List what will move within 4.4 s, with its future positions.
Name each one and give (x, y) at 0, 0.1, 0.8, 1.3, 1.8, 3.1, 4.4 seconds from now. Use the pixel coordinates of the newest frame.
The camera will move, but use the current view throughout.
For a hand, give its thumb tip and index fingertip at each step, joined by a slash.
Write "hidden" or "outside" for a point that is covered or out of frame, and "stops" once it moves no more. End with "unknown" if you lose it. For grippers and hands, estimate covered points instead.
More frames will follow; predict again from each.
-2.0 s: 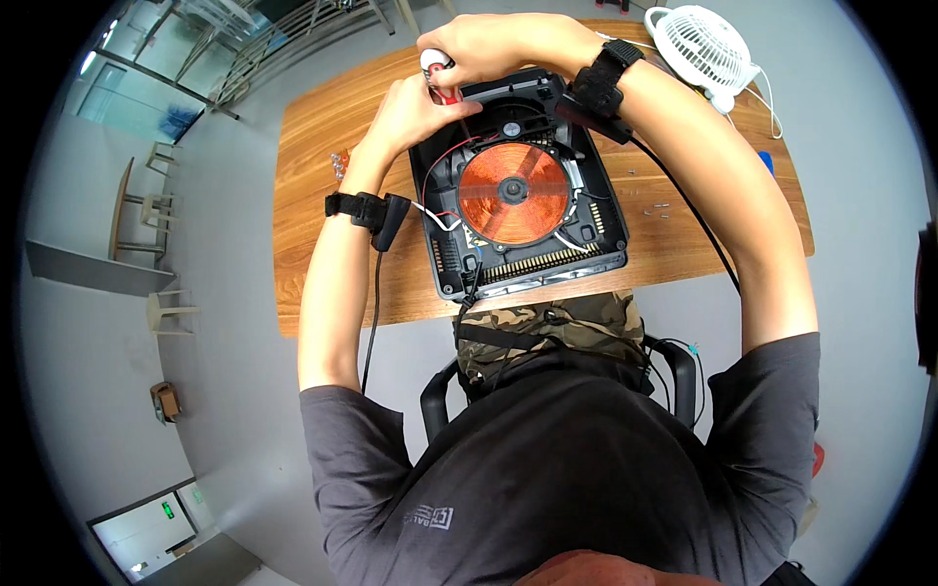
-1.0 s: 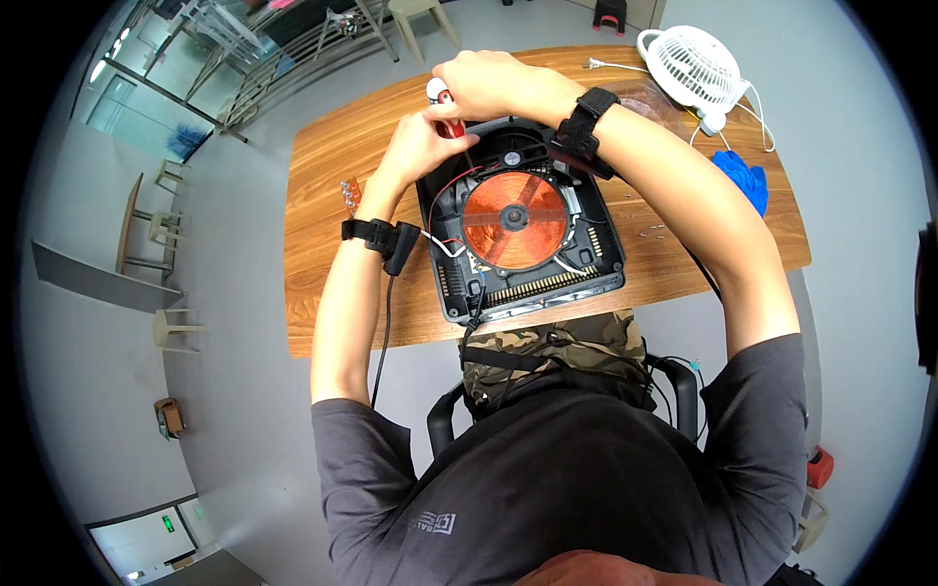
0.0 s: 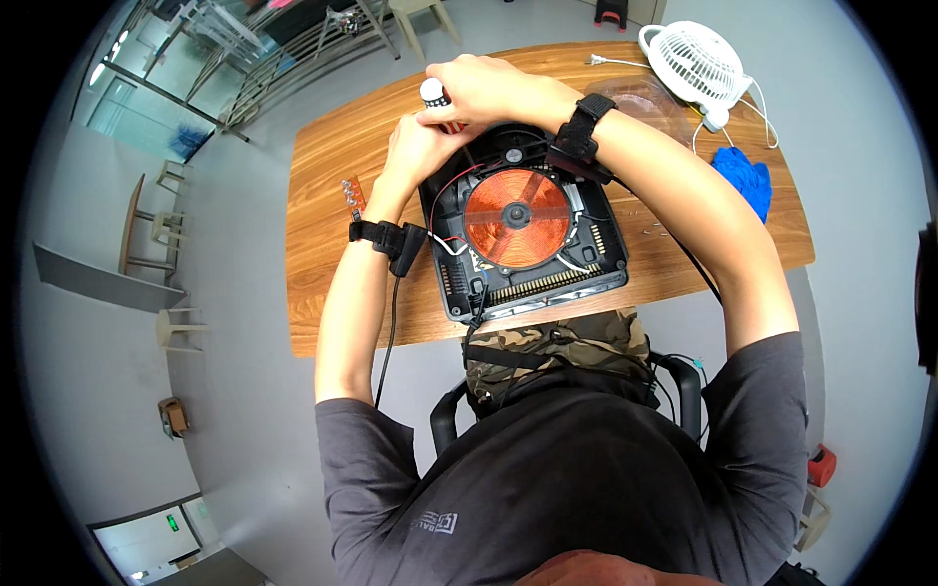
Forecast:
screwdriver with stars-and-stripes handle: (444, 114) (448, 115) (507, 97) (517, 103) (493, 103) (460, 112) (461, 122)
left hand: (477, 132)/(453, 128) (480, 132)/(453, 128) (469, 166)/(467, 161) (469, 168)/(469, 162) (469, 172)/(468, 162) (470, 138)/(459, 129) (470, 146)/(473, 129)
right hand: (424, 121)/(446, 92) (423, 118)/(446, 91) (481, 83)/(507, 65) (491, 88)/(518, 72) (469, 90)/(494, 73) (438, 108)/(453, 92) (435, 113)/(456, 91)

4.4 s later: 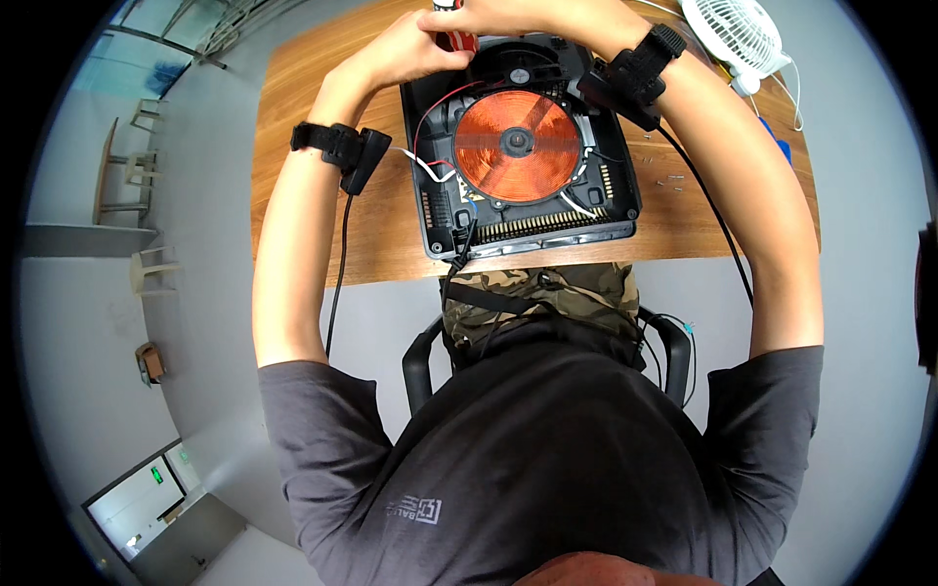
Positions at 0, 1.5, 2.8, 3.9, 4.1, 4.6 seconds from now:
screwdriver with stars-and-stripes handle: (459, 32) hidden (465, 30) (446, 20) stops
left hand: (467, 61)/(472, 43) (480, 44)/(474, 29) (479, 40)/(469, 26) (487, 42)/(469, 38) (485, 43)/(466, 37) (477, 50)/(467, 38)
right hand: (428, 18)/outside (428, 10)/outside (451, 18)/(451, 1) (428, 10)/outside (435, 19)/(436, 1) (430, 26)/(452, 3)

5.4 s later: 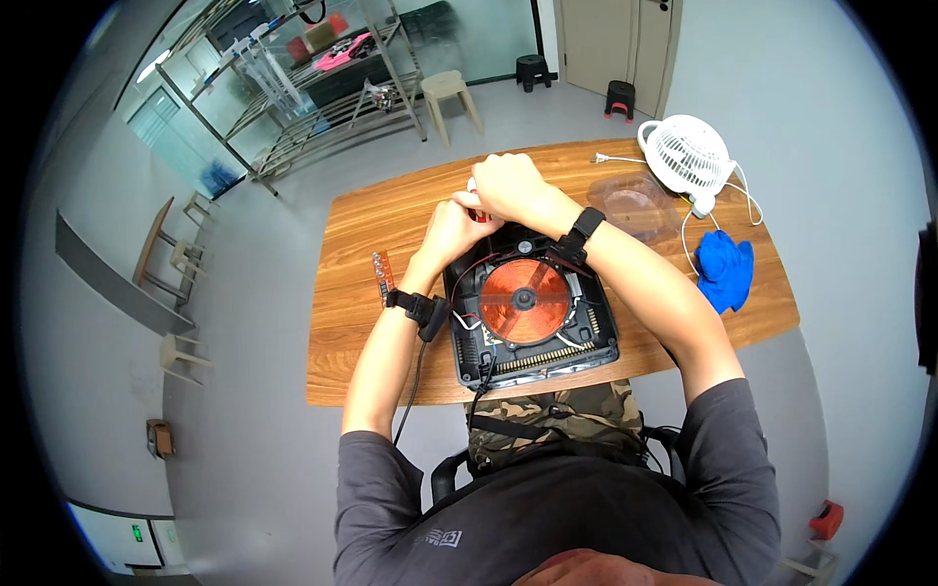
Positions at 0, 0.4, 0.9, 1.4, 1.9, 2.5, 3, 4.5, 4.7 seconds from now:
screwdriver with stars-and-stripes handle: (478, 208) (472, 205) (472, 202) (471, 203) (480, 218) (483, 213) (486, 218) (689, 206) (694, 250)
left hand: (501, 223)/(484, 214) (498, 226)/(483, 218) (499, 229)/(484, 220) (495, 230)/(480, 223) (480, 250)/(483, 240) (487, 257)/(486, 248) (491, 258)/(486, 247) (607, 251)/(605, 248) (607, 226)/(607, 224)
right hand: (463, 201)/(483, 184) (467, 209)/(482, 190) (468, 208)/(483, 186) (467, 212)/(480, 187) (472, 216)/(485, 192) (477, 215)/(487, 190) (479, 213)/(485, 191) (686, 210)/(693, 201) (688, 261)/(693, 244)

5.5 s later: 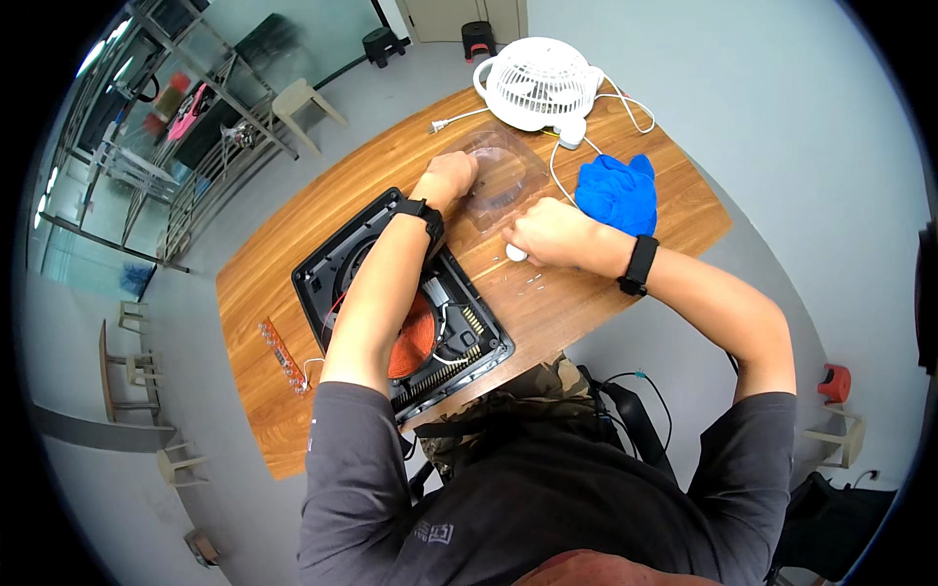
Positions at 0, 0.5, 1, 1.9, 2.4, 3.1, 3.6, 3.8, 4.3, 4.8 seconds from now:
screwdriver with stars-and-stripes handle: (522, 248) (534, 244) (534, 243) (533, 237) (535, 233) stops
left hand: (458, 185)/(463, 184) (462, 196)/(465, 188) (481, 194)/(481, 191) (477, 203)/(479, 199) (461, 208)/(463, 205) (505, 202)/(504, 196) (499, 192)/(500, 194) (493, 188)/(495, 191) (479, 198)/(476, 200) (487, 247)/(485, 245)
right hand: (533, 254)/(526, 239) (540, 233)/(541, 234) (544, 236)/(542, 235) (545, 246)/(534, 226) (544, 245)/(531, 224) (555, 237)/(544, 218) (555, 237)/(542, 217) (555, 237)/(542, 216) (554, 237)/(543, 216) (544, 245)/(540, 220)

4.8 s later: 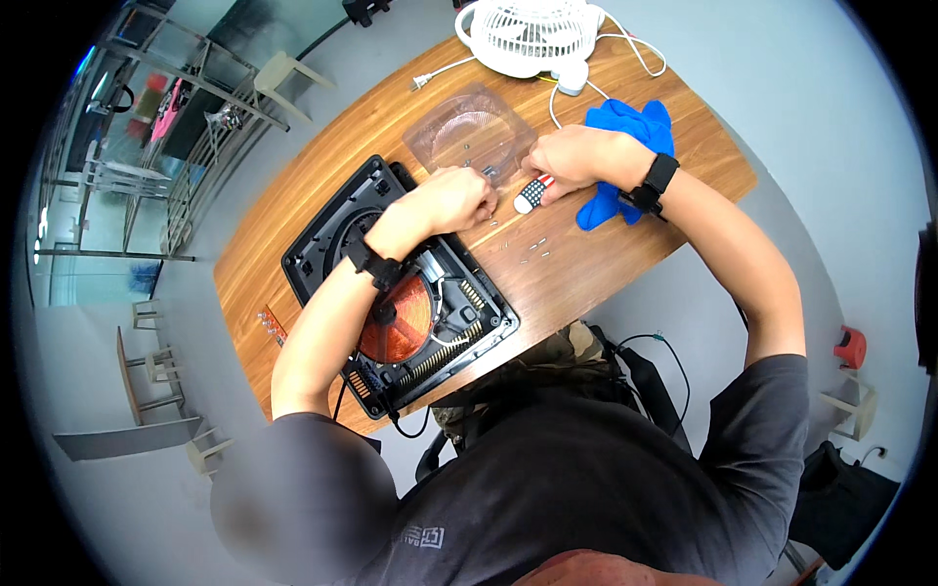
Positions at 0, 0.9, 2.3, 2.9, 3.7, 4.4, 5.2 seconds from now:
left hand: (485, 209)/(483, 207) (482, 219)/(479, 212) (461, 166)/(461, 163) (483, 164)/(480, 165) (495, 186)/(496, 178) (473, 188)/(474, 186) (483, 180)/(486, 180)
right hand: (548, 204)/(543, 176) (546, 200)/(533, 174) (525, 164)/(520, 158) (538, 174)/(532, 173) (530, 175)/(526, 177) (530, 187)/(523, 181) (531, 184)/(523, 179)

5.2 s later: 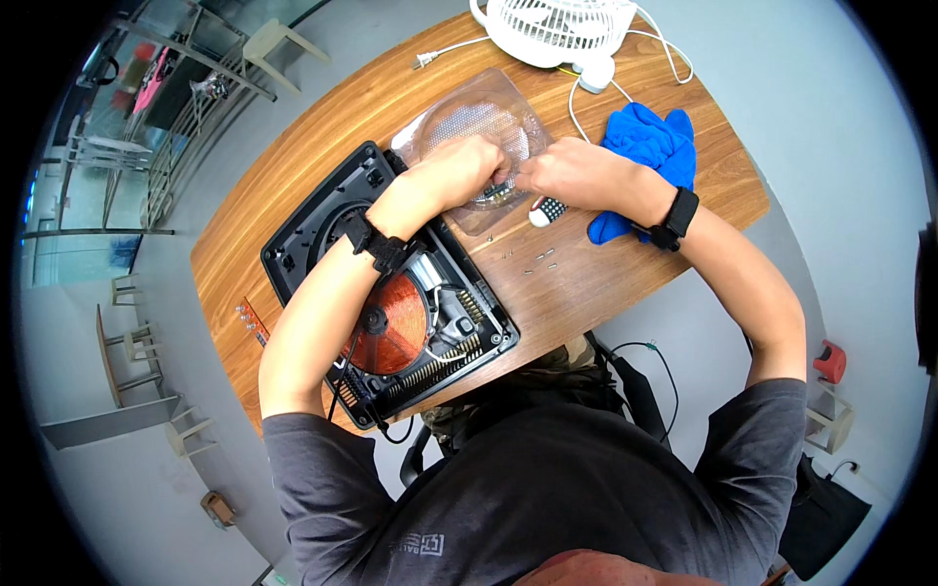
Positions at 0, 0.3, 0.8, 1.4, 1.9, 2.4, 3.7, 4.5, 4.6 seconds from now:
clear plastic tray: (472, 148) (470, 146) (462, 127) stops
small metal screw: hidden hidden (497, 185) (469, 212) hidden hidden hidden hidden hidden
left hand: (487, 176)/(491, 176) (485, 176)/(487, 175) (495, 184)/(495, 188) (467, 214)/(463, 220) (479, 218)/(469, 226) (391, 248)/(378, 255) (332, 341)/(326, 339) (334, 269)/(319, 256) (336, 267)/(323, 251)
right hand: (542, 187)/(533, 181) (540, 186)/(533, 177) (521, 155)/(519, 153) (483, 222)/(466, 198) (493, 215)/(464, 206) (513, 221)/(518, 210) (471, 288)/(474, 264) (423, 223)/(415, 203) (418, 222)/(408, 202)

